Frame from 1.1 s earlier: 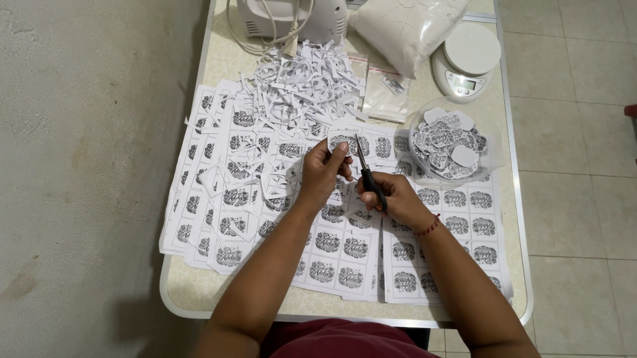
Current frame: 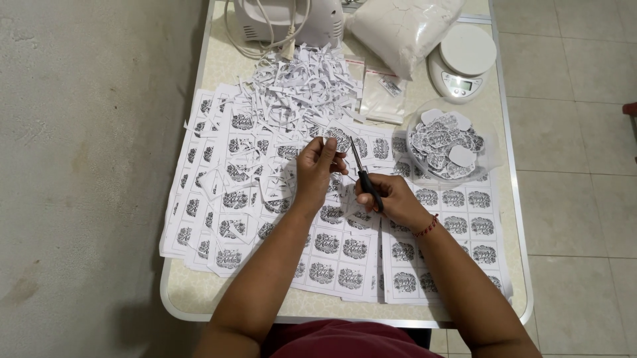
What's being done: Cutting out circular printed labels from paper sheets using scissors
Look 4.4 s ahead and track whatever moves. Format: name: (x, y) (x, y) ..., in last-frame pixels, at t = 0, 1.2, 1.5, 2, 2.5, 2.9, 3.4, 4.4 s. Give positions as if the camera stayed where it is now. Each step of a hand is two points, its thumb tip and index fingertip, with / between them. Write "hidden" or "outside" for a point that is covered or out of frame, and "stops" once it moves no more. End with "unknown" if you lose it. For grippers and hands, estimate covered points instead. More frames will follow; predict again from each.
small printed paper label: (337, 140) (342, 140) (342, 140) (341, 142) (347, 148) stops
left hand: (333, 138)/(335, 155) (343, 146)/(340, 163) (340, 144)/(337, 161) (341, 145)/(339, 161) (349, 152)/(344, 168) (346, 150)/(341, 166) (344, 148)/(339, 164) (347, 149)/(346, 166)

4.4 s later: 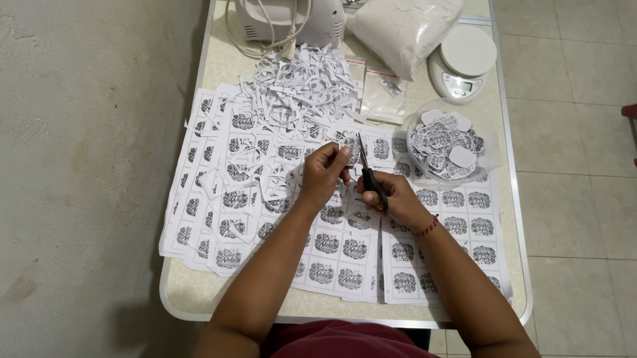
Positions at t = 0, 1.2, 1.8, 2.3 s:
small printed paper label: (348, 150) (340, 145) (336, 148) (335, 152)
left hand: (346, 150)/(346, 166) (333, 140)/(336, 151) (342, 146)/(341, 147) (343, 151)/(342, 152)

